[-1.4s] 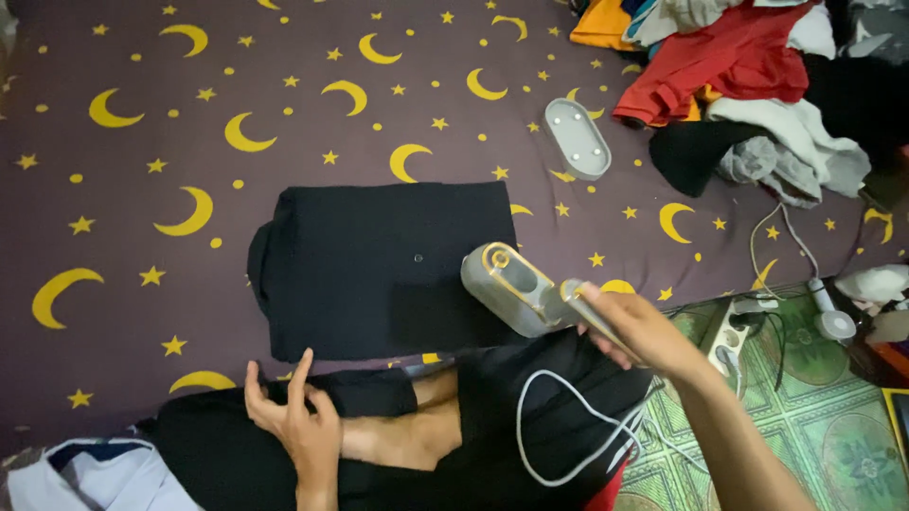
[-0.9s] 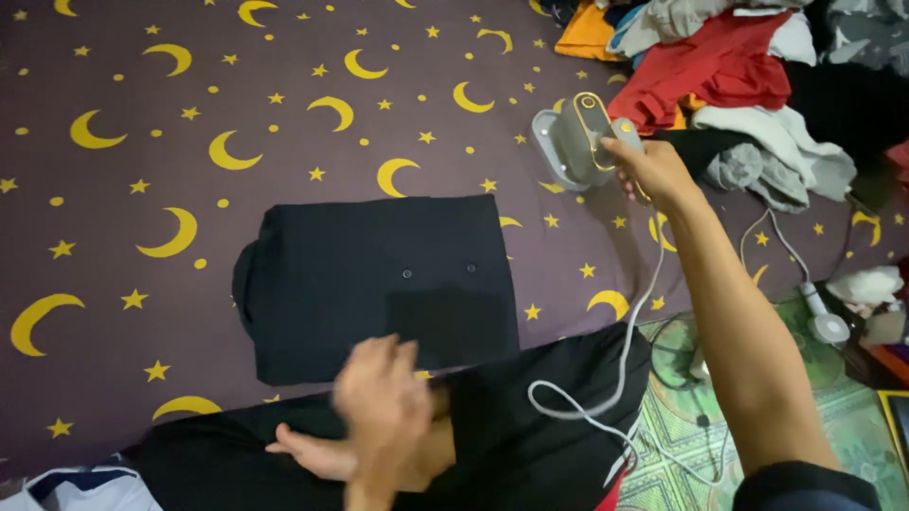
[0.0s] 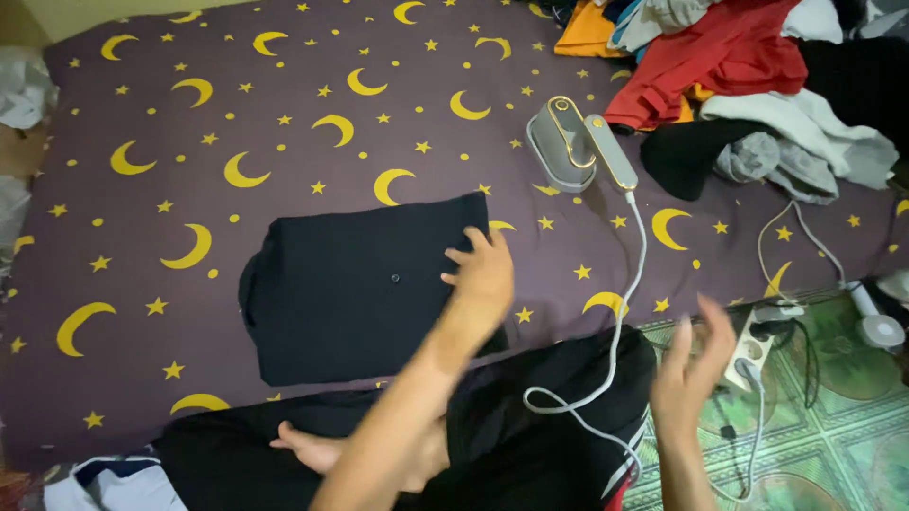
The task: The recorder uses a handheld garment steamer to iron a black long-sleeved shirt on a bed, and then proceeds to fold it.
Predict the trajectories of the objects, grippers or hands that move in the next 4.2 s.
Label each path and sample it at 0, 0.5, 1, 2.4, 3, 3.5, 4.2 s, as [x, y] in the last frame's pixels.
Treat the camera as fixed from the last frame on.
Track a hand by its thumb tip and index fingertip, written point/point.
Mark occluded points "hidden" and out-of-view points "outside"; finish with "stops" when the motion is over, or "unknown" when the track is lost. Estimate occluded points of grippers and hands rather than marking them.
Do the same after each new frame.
folded black shirt: [369, 291] [378, 175] [411, 241] stops
grey and gold handheld steamer: [575, 145] [575, 145] [575, 145] [576, 131] [425, 259] [330, 312] [486, 289]
left hand: [499, 275]/[489, 227] [277, 158]/[266, 65] [313, 248]/[301, 208] [458, 334]/[463, 291] [263, 304]/[256, 286] [281, 348]/[275, 339] [318, 356]/[312, 342]
right hand: [679, 322]/[699, 300] [632, 382]/[652, 364] [639, 376]/[670, 355] [615, 110]/[609, 148] [480, 233]/[498, 278] [365, 343]/[385, 335] [505, 328]/[533, 329]

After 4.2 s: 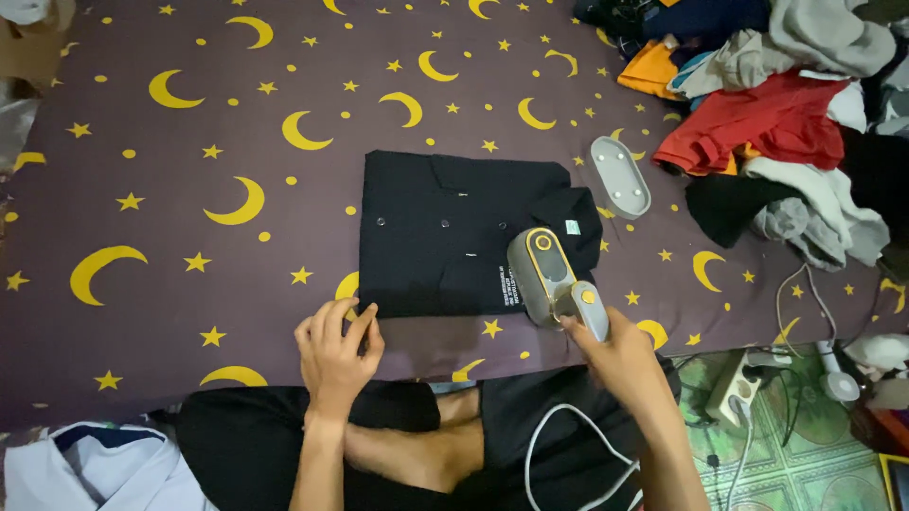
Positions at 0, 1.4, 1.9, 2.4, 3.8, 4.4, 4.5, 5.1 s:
grey and gold handheld steamer: [551, 281] [483, 172] [425, 151] [526, 154] [518, 155] [524, 154] [535, 145] [627, 144]
left hand: [373, 322]/[371, 307] [364, 314]/[359, 315] [360, 314]/[356, 312] [357, 219]/[339, 216] [363, 195]/[352, 198] stops
right hand: [565, 320]/[583, 325] [517, 198]/[536, 207] [457, 155]/[464, 154] [577, 157]/[582, 157] [552, 131]/[569, 153] [564, 112]/[563, 146] [579, 113]/[583, 145] [646, 141]/[666, 173]

